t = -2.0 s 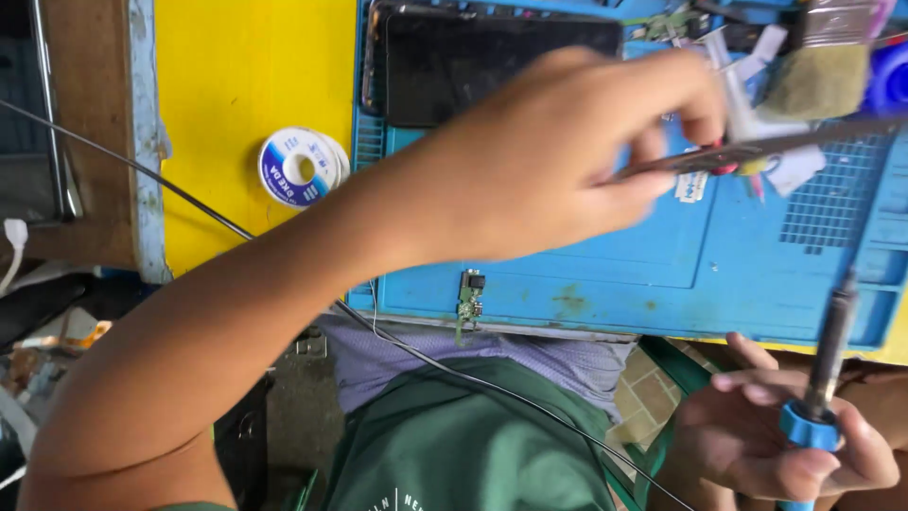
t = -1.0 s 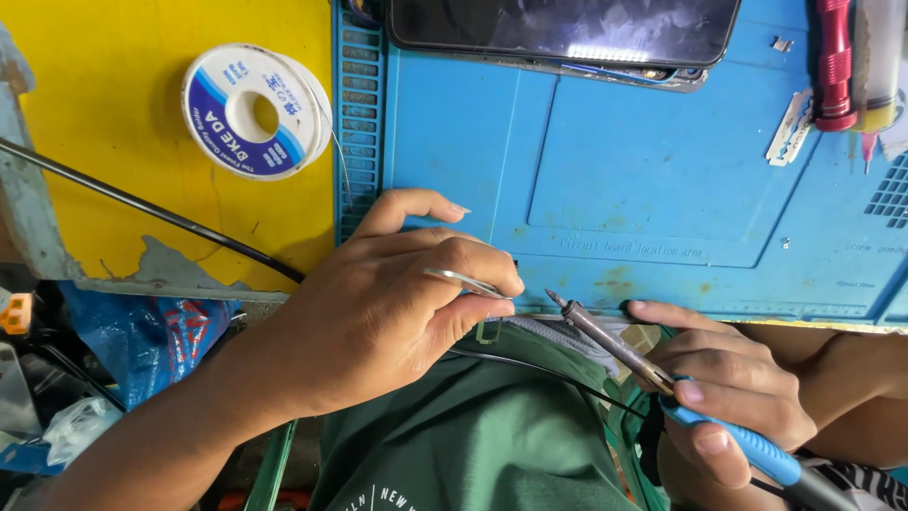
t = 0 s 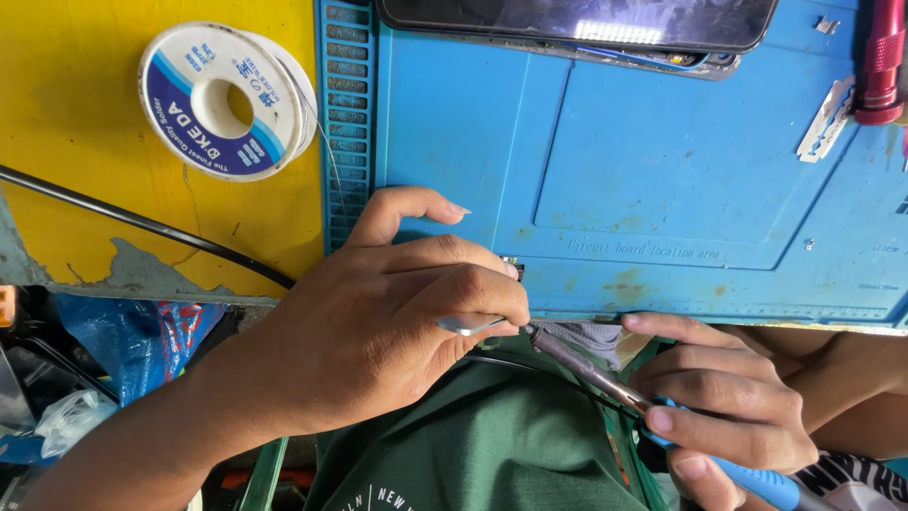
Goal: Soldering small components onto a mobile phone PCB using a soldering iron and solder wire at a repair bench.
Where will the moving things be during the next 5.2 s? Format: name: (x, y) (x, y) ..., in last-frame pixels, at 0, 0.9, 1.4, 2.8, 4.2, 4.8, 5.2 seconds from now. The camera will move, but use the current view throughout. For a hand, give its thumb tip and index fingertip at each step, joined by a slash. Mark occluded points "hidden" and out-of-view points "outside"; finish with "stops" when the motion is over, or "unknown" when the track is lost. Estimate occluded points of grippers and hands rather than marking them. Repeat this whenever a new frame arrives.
left hand: (496, 321)/(511, 318) (504, 321)/(505, 317) (480, 306)/(488, 327) (473, 308)/(503, 322) (487, 307)/(501, 321) (483, 301)/(501, 319) (485, 298)/(499, 322)

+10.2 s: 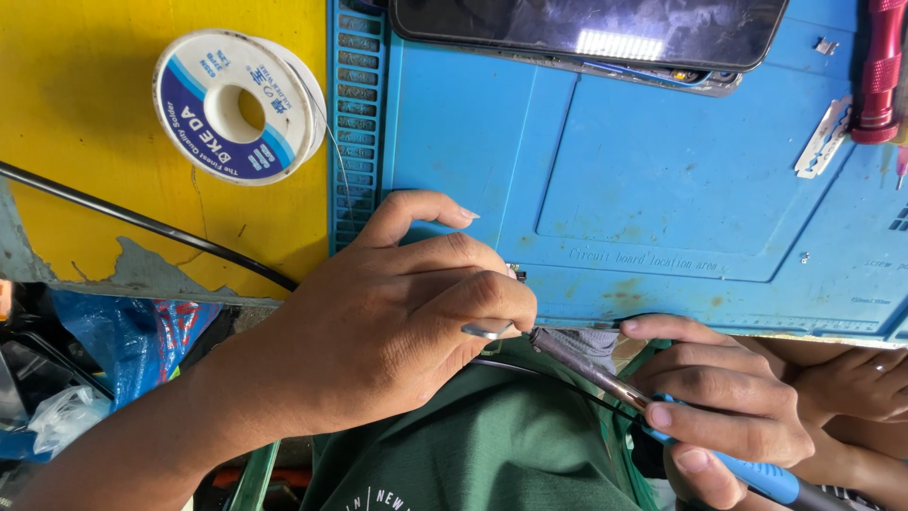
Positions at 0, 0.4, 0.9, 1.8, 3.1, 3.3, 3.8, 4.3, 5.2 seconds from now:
blue-handled soldering iron: (657, 412) (657, 411) (682, 421) (783, 398) outside outside (882, 410) (742, 404) (814, 433)
metal tweezers: (487, 332) (486, 333) (484, 326) (488, 281) (904, 215) (892, 210) (855, 119) stops
small green circuit board: (516, 278) (517, 279) (517, 277) (503, 338) (517, 318) (517, 318) (515, 294) (536, 392) (577, 425)
left hand: (495, 306)/(511, 325) (490, 302)/(511, 325) (503, 313)/(514, 322) (529, 325)/(521, 319) (895, 134)/(870, 151) outside (531, 365)/(492, 379) (508, 447)/(490, 453) (533, 474)/(520, 471)
right hand: (688, 441)/(653, 418) (690, 440)/(650, 418) (725, 452)/(686, 428) (820, 422)/(811, 380) outside outside (813, 500)/(840, 425) (602, 414)/(683, 462) (628, 432)/(778, 509)

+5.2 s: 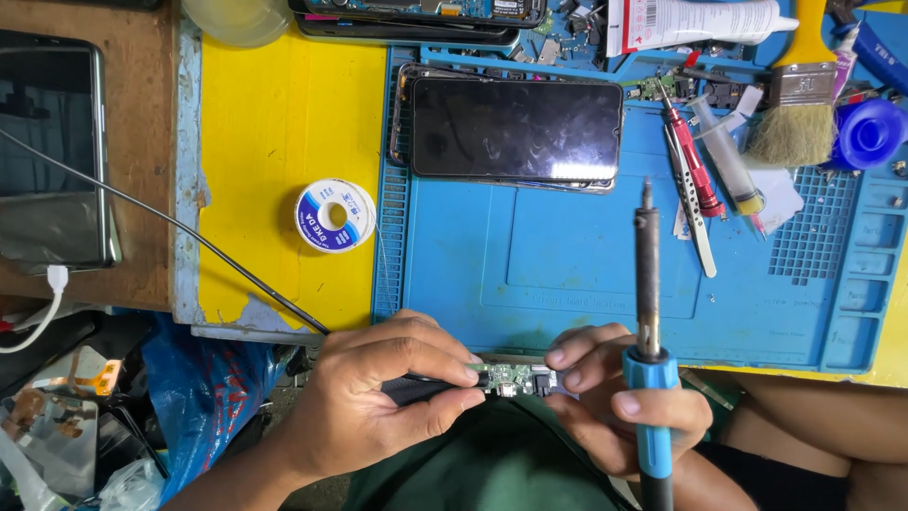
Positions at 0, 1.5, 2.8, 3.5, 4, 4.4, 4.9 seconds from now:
blue-handled soldering iron: (650, 369) (616, 382) (595, 393) (594, 395) (590, 390) (587, 385) (585, 383)
small green circuit board: (514, 379) (465, 289) (467, 273) (466, 275) stops
left hand: (481, 395)/(469, 383) (429, 328)/(441, 323) (450, 277)/(426, 288) stops
right hand: (559, 399)/(622, 405) (634, 406)/(620, 381) (582, 391)/(573, 394) stops

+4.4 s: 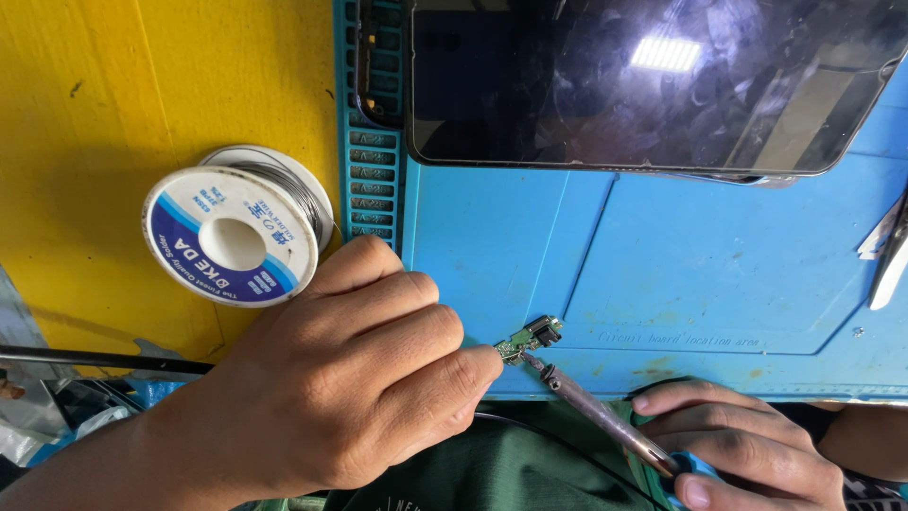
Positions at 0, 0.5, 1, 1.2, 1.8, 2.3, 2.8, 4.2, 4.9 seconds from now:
blue-handled soldering iron: (682, 476) (682, 475) (697, 486) (693, 484) (684, 481) (680, 479) (682, 480) outside outside
metal tweezers: (892, 255) (892, 255) (892, 255) (892, 255) (892, 255) (892, 255) (892, 255) outside outside
small green circuit board: (522, 341) (522, 341) (551, 334) (553, 333) (551, 340) (549, 340) (550, 340) (510, 350) (510, 350)
left hand: (496, 350)/(448, 366) (488, 351)/(452, 369) (533, 361)/(488, 379) (540, 340)/(465, 394) (532, 335)/(471, 387) (531, 334)/(475, 379) (536, 336)/(478, 377) outside outside
right hand: (673, 484)/(657, 480) (670, 484)/(663, 484) (690, 507)/(687, 487) (687, 498)/(686, 489) (680, 491)/(680, 488) (675, 488)/(675, 486) (675, 491)/(673, 481) outside outside

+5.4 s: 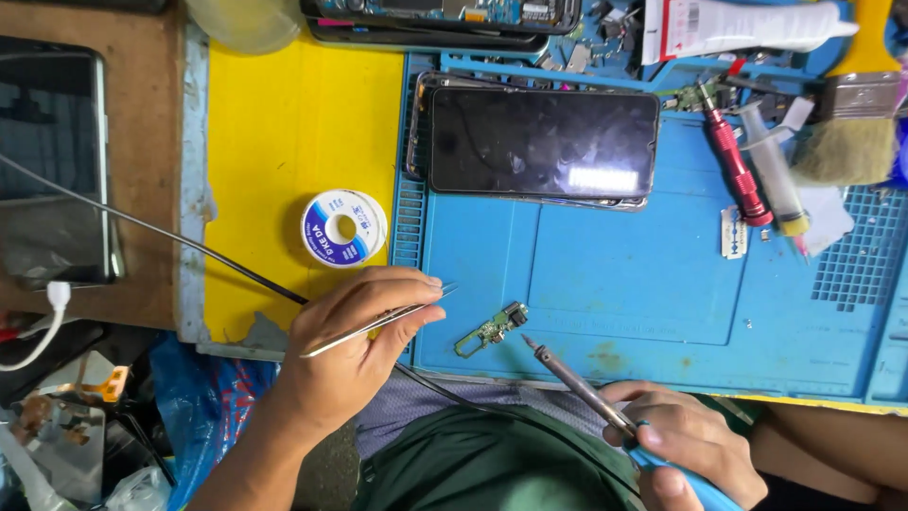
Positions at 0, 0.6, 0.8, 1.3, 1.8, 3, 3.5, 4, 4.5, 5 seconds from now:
blue-handled soldering iron: (641, 441) (626, 426) (625, 424) (622, 425) (619, 423) (610, 411) (612, 412) (624, 416) (749, 406) (753, 438)
metal tweezers: (376, 324) (418, 348) (421, 328) (420, 316) (419, 313) (414, 320) (414, 322) (404, 340) (425, 377) (439, 367)
left hand: (439, 317)/(434, 290) (472, 335)/(476, 324) (463, 329)/(473, 321) (456, 313)/(467, 320) (450, 314)/(467, 321) (450, 316)/(462, 322) (449, 317)/(462, 324) (459, 326)/(463, 327) (483, 351)/(485, 351) (488, 385)/(485, 378)
right hand: (669, 461)/(644, 425) (613, 416)/(629, 438) (610, 418)/(609, 427) (608, 424)/(603, 424) (602, 421)/(599, 424) (604, 418)/(598, 411) (605, 420)/(601, 412) (620, 428)/(616, 407) (774, 437)/(765, 395) (766, 462)/(757, 408)

